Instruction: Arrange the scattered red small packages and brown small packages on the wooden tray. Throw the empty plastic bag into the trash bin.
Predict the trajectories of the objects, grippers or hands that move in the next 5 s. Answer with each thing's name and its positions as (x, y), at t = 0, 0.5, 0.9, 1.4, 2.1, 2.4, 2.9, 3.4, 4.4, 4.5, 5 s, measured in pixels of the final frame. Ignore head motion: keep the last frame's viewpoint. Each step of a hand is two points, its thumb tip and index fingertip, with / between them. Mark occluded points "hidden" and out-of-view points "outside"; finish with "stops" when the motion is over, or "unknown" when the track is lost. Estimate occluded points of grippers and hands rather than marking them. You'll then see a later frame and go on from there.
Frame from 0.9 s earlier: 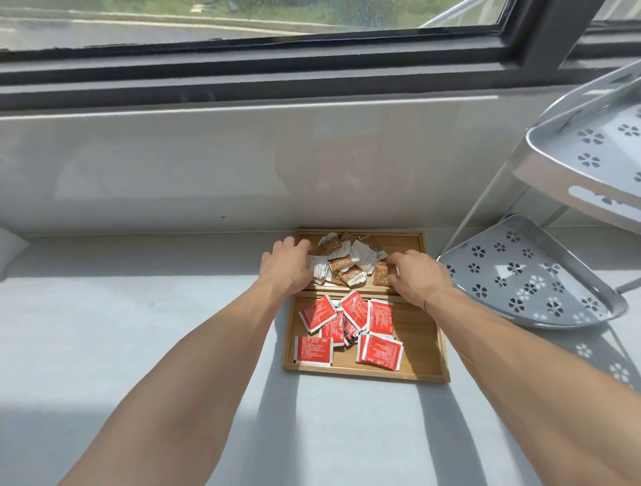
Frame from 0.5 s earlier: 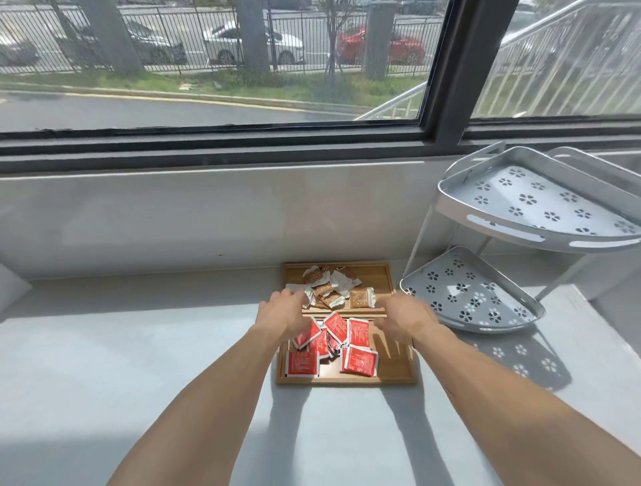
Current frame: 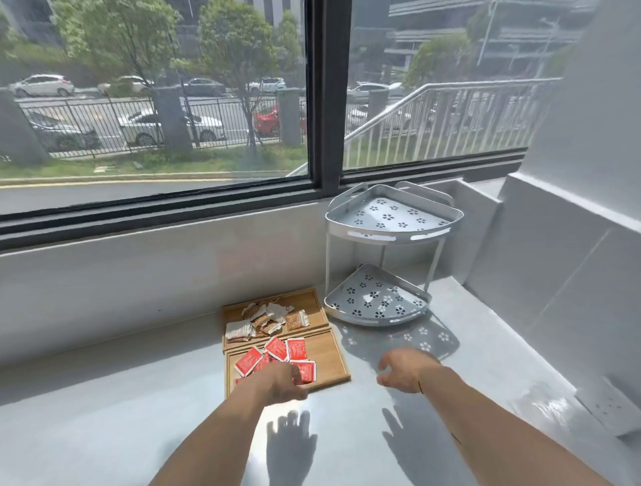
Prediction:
clear plastic bag: hidden (505, 450) (505, 450) (505, 450) (510, 474) (520, 468) outside outside outside outside outside
clear crinkled plastic bag: (543, 408) (543, 408) (543, 408) (543, 408) (566, 449) (599, 468) outside outside outside outside outside
left hand: (306, 393)/(299, 382) (446, 411)/(432, 396) (512, 406)/(499, 395) (524, 415)/(501, 386) (496, 424)/(498, 414) (495, 416)/(499, 408) (569, 433)/(575, 441) outside outside outside outside
right hand: (380, 374)/(380, 364) (570, 440)/(562, 430) outside outside (623, 475)/(626, 460) outside outside outside outside outside outside

